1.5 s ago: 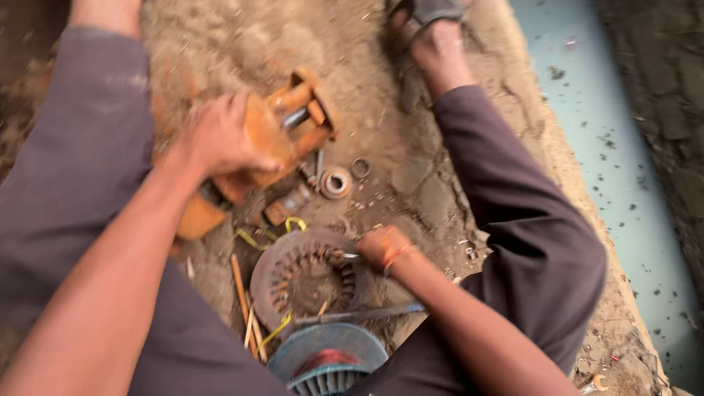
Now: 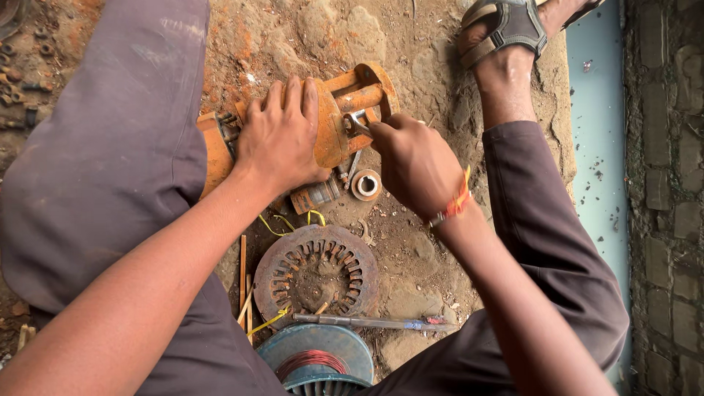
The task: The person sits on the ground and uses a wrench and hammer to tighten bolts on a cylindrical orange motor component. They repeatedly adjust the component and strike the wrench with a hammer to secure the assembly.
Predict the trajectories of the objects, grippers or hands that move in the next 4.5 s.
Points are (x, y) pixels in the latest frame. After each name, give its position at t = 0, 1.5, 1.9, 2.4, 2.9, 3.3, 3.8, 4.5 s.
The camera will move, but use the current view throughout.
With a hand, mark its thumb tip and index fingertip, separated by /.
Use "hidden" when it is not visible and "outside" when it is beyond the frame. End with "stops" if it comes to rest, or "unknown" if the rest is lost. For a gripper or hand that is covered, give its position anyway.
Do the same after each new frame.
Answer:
small silver wrench: (367, 131) (351, 128) (357, 114) (357, 123) (351, 123) (351, 123) (358, 140) (362, 141)
left hand: (324, 180)/(304, 77) (324, 174)/(304, 77) (326, 181)/(307, 77) (325, 176)/(303, 75) (322, 175)/(301, 78) (322, 176)/(305, 80) (343, 174)/(344, 80) (346, 160)/(355, 109)
right hand: (380, 141)/(372, 137) (363, 150)/(363, 131) (372, 110)/(375, 107) (376, 138)/(365, 133) (366, 145)/(359, 140) (362, 148)/(359, 146) (366, 142)/(365, 135) (357, 150)/(360, 148)

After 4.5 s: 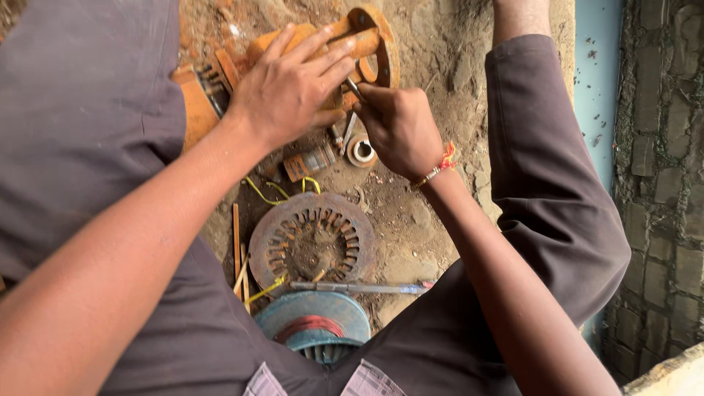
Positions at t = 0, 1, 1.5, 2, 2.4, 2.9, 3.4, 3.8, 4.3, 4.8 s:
small silver wrench: (359, 97) (366, 131) (367, 132) (366, 131) (364, 133) (361, 138) (353, 137) (348, 129) (350, 131) (351, 122)
long steel chisel bar with blue end: (361, 288) (361, 288) (361, 289) (363, 219) (485, 101) (422, 148) (431, 158) (407, 162) (367, 221) (362, 243)
left hand: (341, 119)/(350, 61) (334, 105)/(356, 86) (340, 102)/(362, 88) (335, 112)/(360, 88) (340, 115)/(359, 88) (335, 123)/(355, 100) (333, 132)/(352, 107) (328, 135)/(352, 106) (329, 131)/(364, 93) (331, 133)/(319, 31)
right hand: (353, 107)/(356, 104) (389, 247)/(398, 248) (358, 287)/(370, 287) (369, 256)/(387, 241) (466, 139)/(464, 134) (417, 162)/(423, 154) (408, 177)/(413, 164) (401, 178)/(405, 168) (361, 230)/(368, 217) (358, 152)/(365, 147)

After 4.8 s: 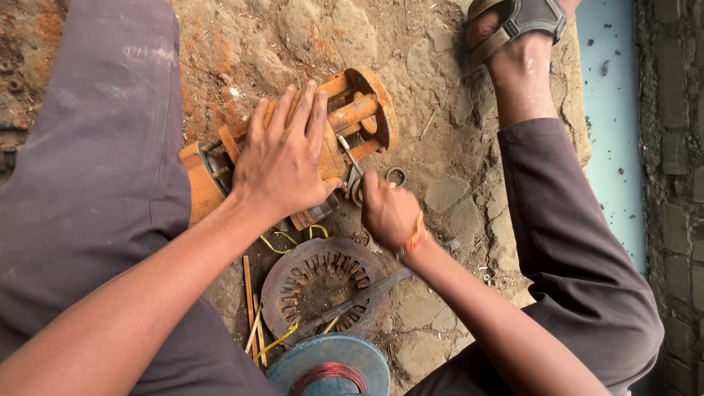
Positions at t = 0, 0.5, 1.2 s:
small silver wrench: (355, 164) (400, 168) (344, 119)
left hand: (335, 182)/(315, 90) (331, 175)/(319, 88) (320, 171)/(318, 92)
right hand: (364, 192)/(371, 187) (418, 174)/(417, 171) (362, 110)/(373, 113)

